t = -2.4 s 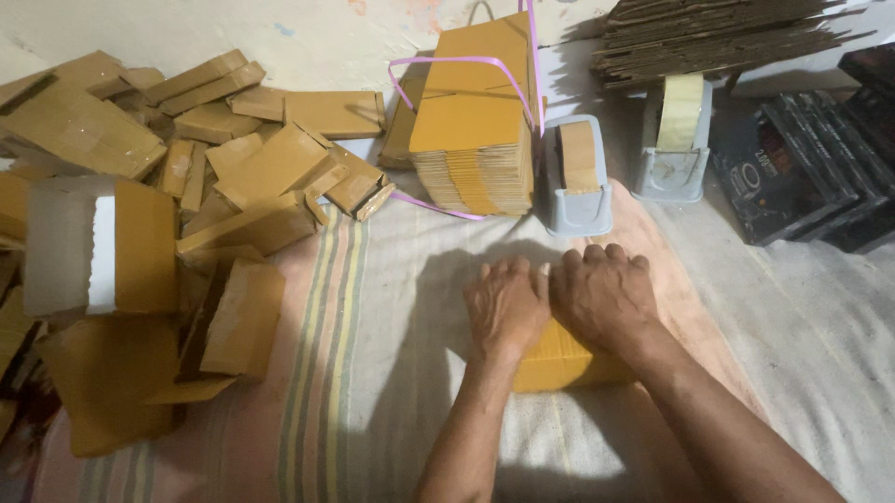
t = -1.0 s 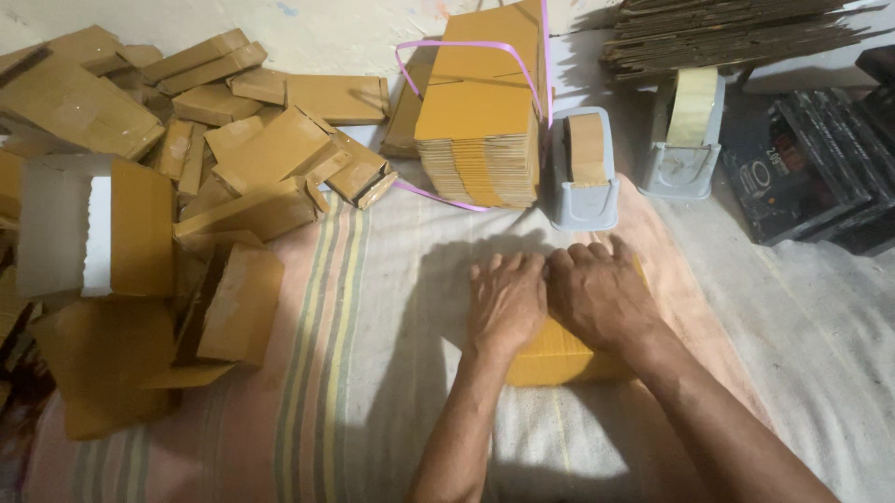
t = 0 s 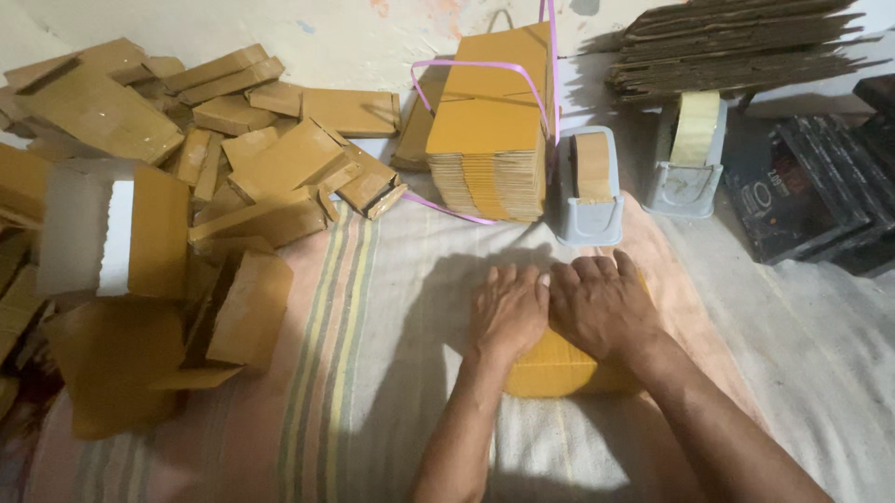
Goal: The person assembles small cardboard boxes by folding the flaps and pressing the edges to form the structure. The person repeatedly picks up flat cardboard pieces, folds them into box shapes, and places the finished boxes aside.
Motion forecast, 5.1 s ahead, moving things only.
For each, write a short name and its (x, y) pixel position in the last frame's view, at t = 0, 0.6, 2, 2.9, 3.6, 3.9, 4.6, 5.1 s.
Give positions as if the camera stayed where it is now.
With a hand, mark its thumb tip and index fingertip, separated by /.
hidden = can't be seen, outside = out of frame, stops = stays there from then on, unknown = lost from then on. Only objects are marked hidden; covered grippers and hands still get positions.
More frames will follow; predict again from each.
small yellow-brown cardboard box: (564, 335) (568, 331) (572, 324) (574, 335) (568, 300) (562, 296) (552, 307) (561, 316)
left hand: (544, 279)/(532, 281) (587, 391)/(552, 293) (580, 386)/(553, 305) (547, 291)/(534, 278) (512, 284)/(490, 277) (531, 367)/(516, 291) (520, 307)/(469, 250) (516, 321)/(505, 293)
right hand: (553, 294)/(564, 269) (570, 318)/(580, 270) (578, 391)/(581, 307) (573, 295)/(586, 272) (620, 278)/(638, 260) (608, 345)/(609, 269) (603, 306)/(617, 242) (579, 349)/(576, 297)

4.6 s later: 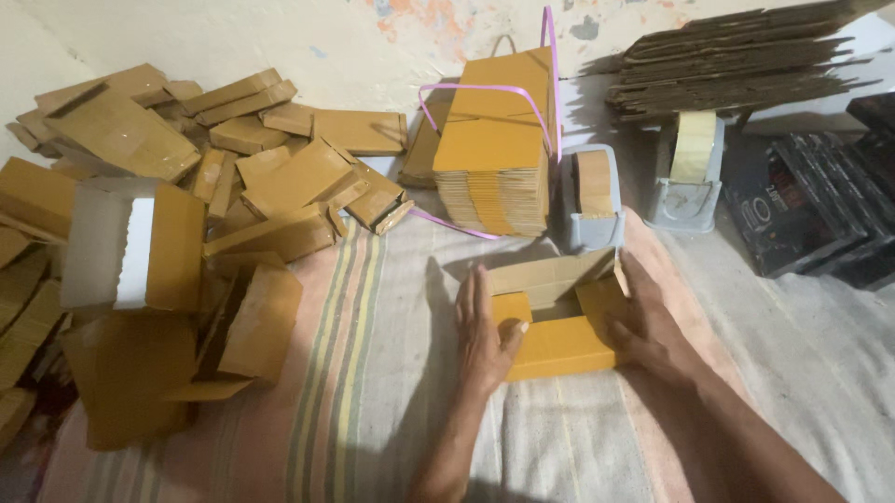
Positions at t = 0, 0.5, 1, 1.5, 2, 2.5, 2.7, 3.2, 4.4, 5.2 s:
small yellow-brown cardboard box: (557, 321) (565, 330) (562, 333) (571, 349) (584, 365) (577, 356) stops
left hand: (525, 321)/(474, 265) (521, 336)/(510, 308) (484, 332)/(475, 300) (505, 342)/(501, 312) (497, 381)/(476, 347) (506, 365)/(495, 335) (509, 367)/(489, 339) (572, 352)/(540, 315) (577, 313)/(559, 306) (602, 298)/(584, 296)
right hand: (607, 320)/(619, 257) (584, 363)/(581, 312) (480, 337)/(477, 296) (555, 317)/(582, 307) (484, 352)/(503, 329) (605, 331)/(624, 290) (591, 331)/(613, 287) (597, 331)/(609, 299) (603, 329)/(618, 300) (604, 323)/(615, 299)

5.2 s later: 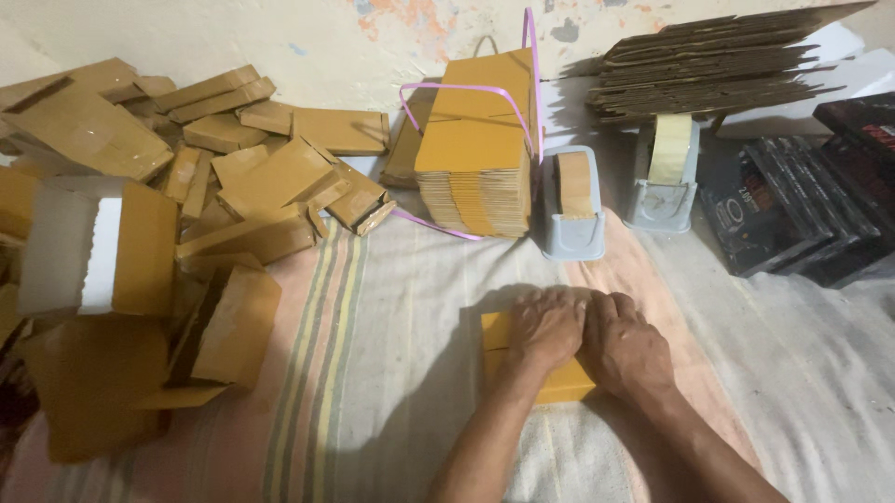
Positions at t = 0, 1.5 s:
left hand: (582, 298)/(566, 296) (500, 303)/(492, 299)
right hand: (585, 323)/(596, 299) (517, 332)/(522, 313)

